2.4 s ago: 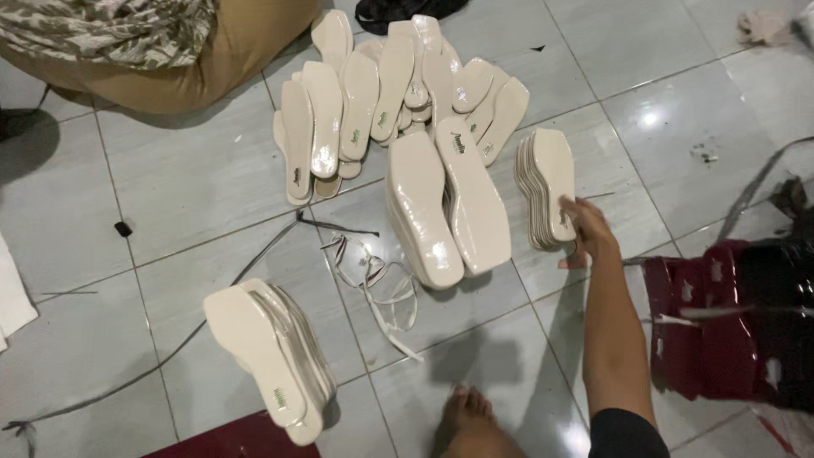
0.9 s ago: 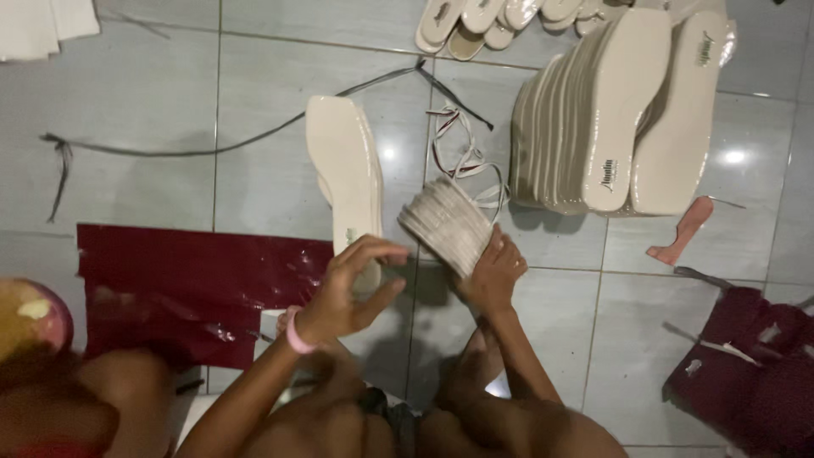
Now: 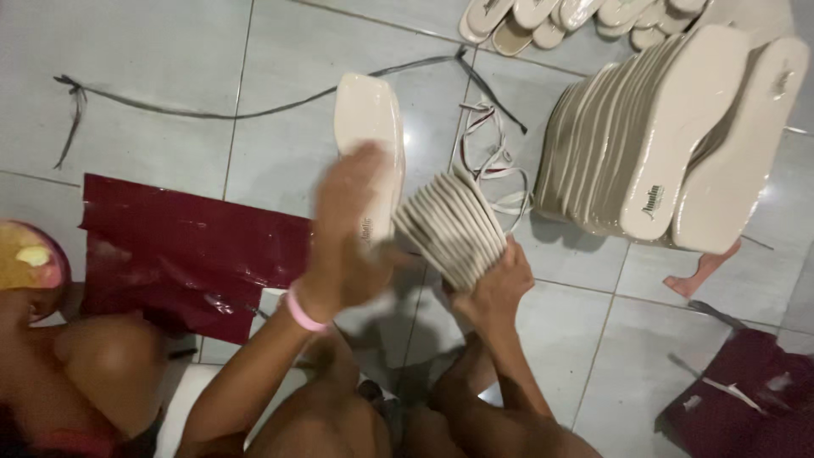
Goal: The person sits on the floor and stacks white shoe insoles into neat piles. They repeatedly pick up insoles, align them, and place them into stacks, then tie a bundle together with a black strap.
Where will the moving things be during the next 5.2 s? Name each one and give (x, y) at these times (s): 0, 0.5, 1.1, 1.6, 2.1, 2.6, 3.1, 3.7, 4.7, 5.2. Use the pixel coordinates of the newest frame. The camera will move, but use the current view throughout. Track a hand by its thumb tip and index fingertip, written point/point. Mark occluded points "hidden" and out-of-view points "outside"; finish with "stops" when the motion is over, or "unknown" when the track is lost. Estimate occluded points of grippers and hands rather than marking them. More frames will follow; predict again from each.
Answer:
neat stack of white insoles: (455, 232) (487, 239) (521, 269) (464, 255) (427, 216) (442, 224) stops
uneven stack of white insoles: (371, 153) (390, 179) (388, 173) (388, 173) (368, 188) (368, 194) (382, 200) stops
white and red trimming strips: (490, 155) (490, 155) (490, 155) (490, 155) (490, 155) (472, 198) (545, 352) (562, 343) hidden hidden
bunch of white insoles: (537, 18) (537, 18) (537, 18) (537, 18) (537, 18) (537, 18) (537, 18) (537, 18) outside outside
left hand: (412, 256)/(396, 185) (407, 236)/(371, 187) (531, 350)/(562, 274) (428, 235)/(397, 174) (404, 257)/(355, 204) (397, 233)/(340, 185) (346, 222)/(324, 190) (288, 219)/(298, 211) (285, 248)/(278, 243) (292, 242)/(283, 237)
right hand: (445, 286)/(506, 249) (472, 288)/(528, 241) (487, 304)/(518, 272) (450, 286)/(462, 242) (420, 240)/(432, 217) (483, 234)/(488, 212) (550, 366)/(555, 352) (491, 141)/(523, 105) outside outside/(580, 8)

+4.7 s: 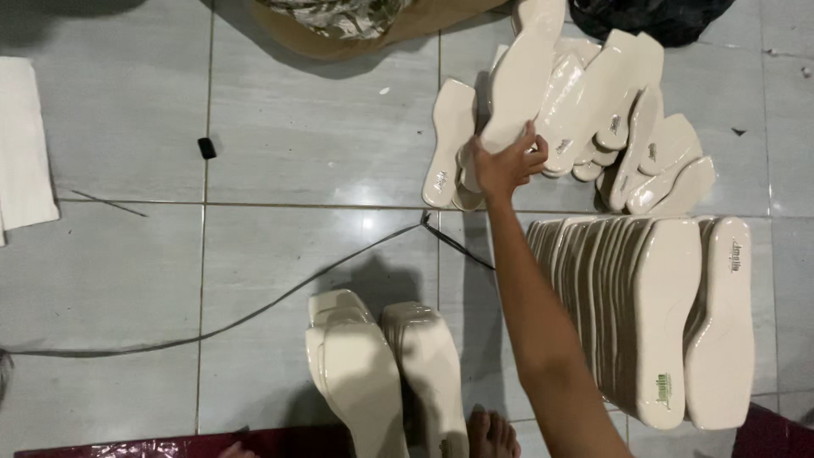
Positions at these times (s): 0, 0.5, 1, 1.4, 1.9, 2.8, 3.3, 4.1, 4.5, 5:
bunch of white insoles: (519, 99) (520, 111) (512, 130) (494, 126) (494, 119) (291, 367) (247, 398) (427, 132) (387, 128) (352, 164)
left hand: (255, 440)/(245, 433) (262, 430)/(250, 423) (269, 434)/(258, 426) (273, 423)/(258, 405) (260, 438)/(250, 423) (258, 447)/(236, 374) outside/(132, 448) (242, 386)/(234, 364) (253, 385)/(246, 369) (237, 405)/(234, 391)
right hand: (473, 142)/(533, 125) (475, 151)/(537, 149) (485, 159)/(551, 167) (470, 138)/(520, 152) (489, 121)/(485, 119) (360, 322)/(319, 311) (314, 355)/(334, 271) (409, 127)/(433, 129) (369, 135)/(426, 126) (356, 202)/(375, 136)

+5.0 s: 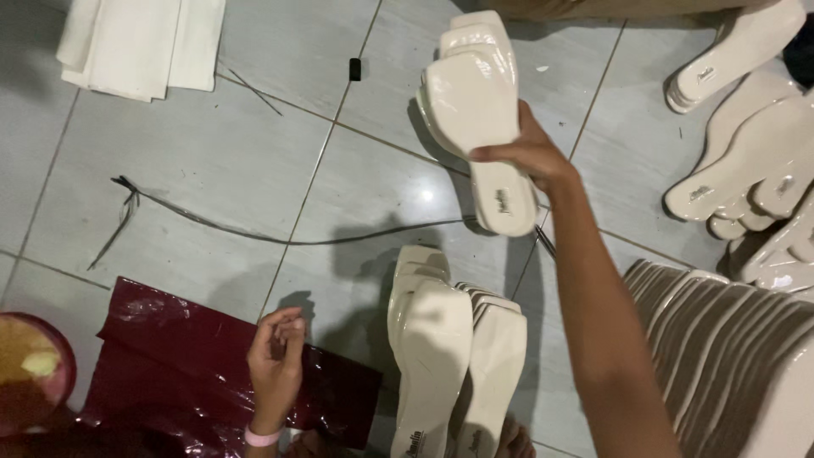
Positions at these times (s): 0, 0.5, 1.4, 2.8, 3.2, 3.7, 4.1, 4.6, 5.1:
bunch of white insoles: (481, 121) (455, 124) (530, 207) (518, 359) (518, 377) outside stops
thin stack of white insoles: (731, 57) (731, 57) (731, 57) (731, 57) (731, 57) (731, 57) (731, 57) (736, 50) (712, 93)
left hand: (299, 324)/(299, 310) (305, 325)/(306, 315) (599, 275)/(588, 166) (465, 394)/(388, 319) (485, 410)/(399, 331) (516, 346)/(507, 335) (721, 157)/(753, 97) (676, 108)/(681, 45) (669, 172)/(641, 132)
right hand: (466, 163)/(501, 98) (450, 185)/(504, 88) (537, 238)/(544, 193) (512, 378)/(513, 344) (515, 389)/(524, 343) outside (770, 246)/(811, 271) (731, 243)/(802, 263) (725, 274)/(777, 292)

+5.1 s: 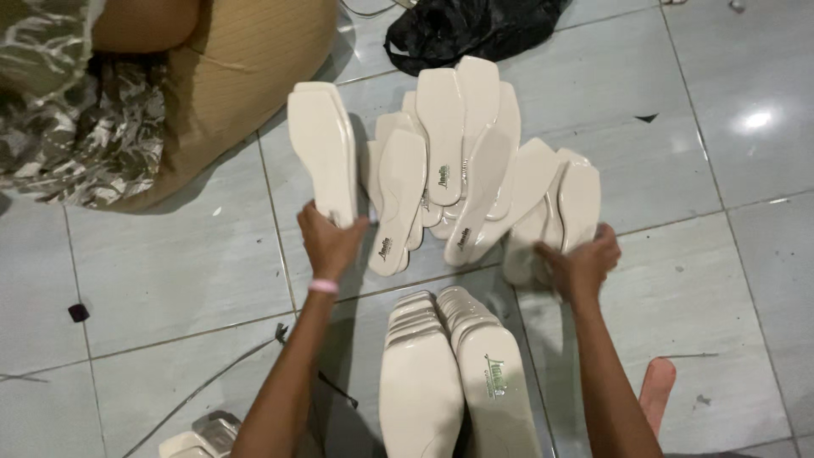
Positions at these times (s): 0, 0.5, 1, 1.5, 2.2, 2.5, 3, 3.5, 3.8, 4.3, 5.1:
large loose bunch of white insoles: (458, 165) (472, 162) (471, 140) (463, 148) outside outside outside outside outside outside outside
thin stack of white insoles: (324, 153) (401, 179) (426, 159) (426, 173) outside outside outside outside outside hidden outside
left hand: (368, 221)/(325, 205) (416, 200)/(374, 187) (448, 139)/(399, 115) (458, 167)/(399, 138) outside outside outside outside outside unknown
right hand: (536, 246)/(607, 228) (551, 240)/(580, 231) (498, 153)/(503, 135) (483, 188)/(512, 151) outside outside outside outside outside unknown

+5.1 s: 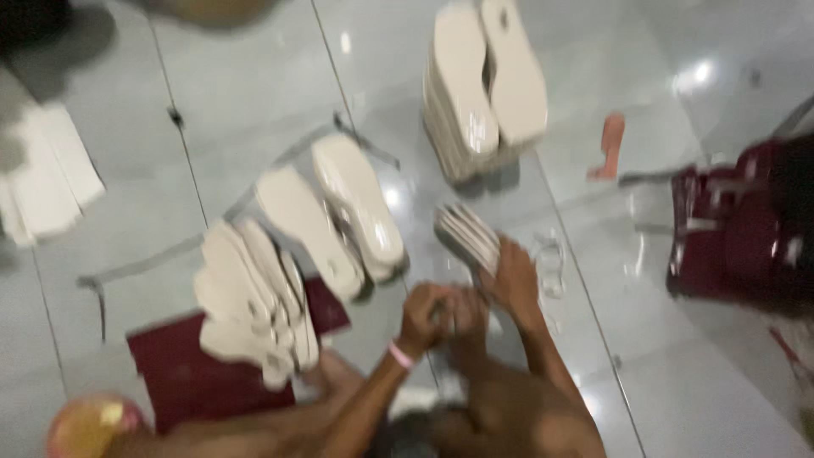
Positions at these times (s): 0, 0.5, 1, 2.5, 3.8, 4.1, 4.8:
large loose bunch of white insoles: (254, 299) (254, 299) (254, 299) (254, 299) (198, 283) (197, 283) (183, 287)
thin stack of white insoles: (473, 244) (484, 264) (424, 238) (246, 184) (212, 193) stops
single white insole: (244, 349) (244, 349) (244, 349) (165, 353) (295, 188) (314, 182) (268, 186)
left hand: (457, 297)/(458, 290) (521, 285)/(513, 227) (319, 318)/(317, 304) (206, 336)/(155, 368) (244, 287)/(182, 297) (242, 281)/(175, 301) (211, 291)/(148, 318)
right hand: (480, 272)/(493, 241) (460, 276)/(482, 246) (457, 262)/(475, 229) (351, 177)/(358, 171) (342, 203)/(345, 191) (375, 176)/(358, 195) (366, 168)/(358, 160)

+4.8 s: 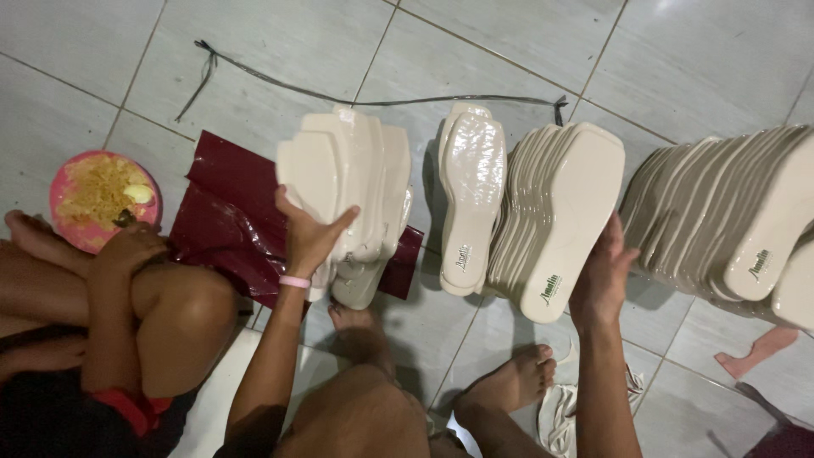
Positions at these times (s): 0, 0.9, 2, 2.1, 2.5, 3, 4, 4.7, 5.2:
large loose bunch of white insoles: (343, 197) (357, 209) (366, 233) (363, 236) (352, 233) (333, 203) (329, 186) (357, 221) (387, 237)
left hand: (355, 209)/(280, 184) (349, 234)/(327, 192) (353, 239)/(350, 235) (349, 239)/(355, 234) (319, 242)/(328, 225) (300, 226)/(296, 198) (293, 216)/(301, 198) (243, 247)/(253, 231) (393, 285)/(394, 201)
right hand: (642, 254)/(609, 208) (402, 241)/(435, 225) (388, 252)/(395, 236) (383, 255)/(392, 233) (361, 279)/(389, 218) (335, 268)/(394, 193) (327, 254)/(378, 183) (353, 276)/(390, 213) (396, 264)/(400, 221)

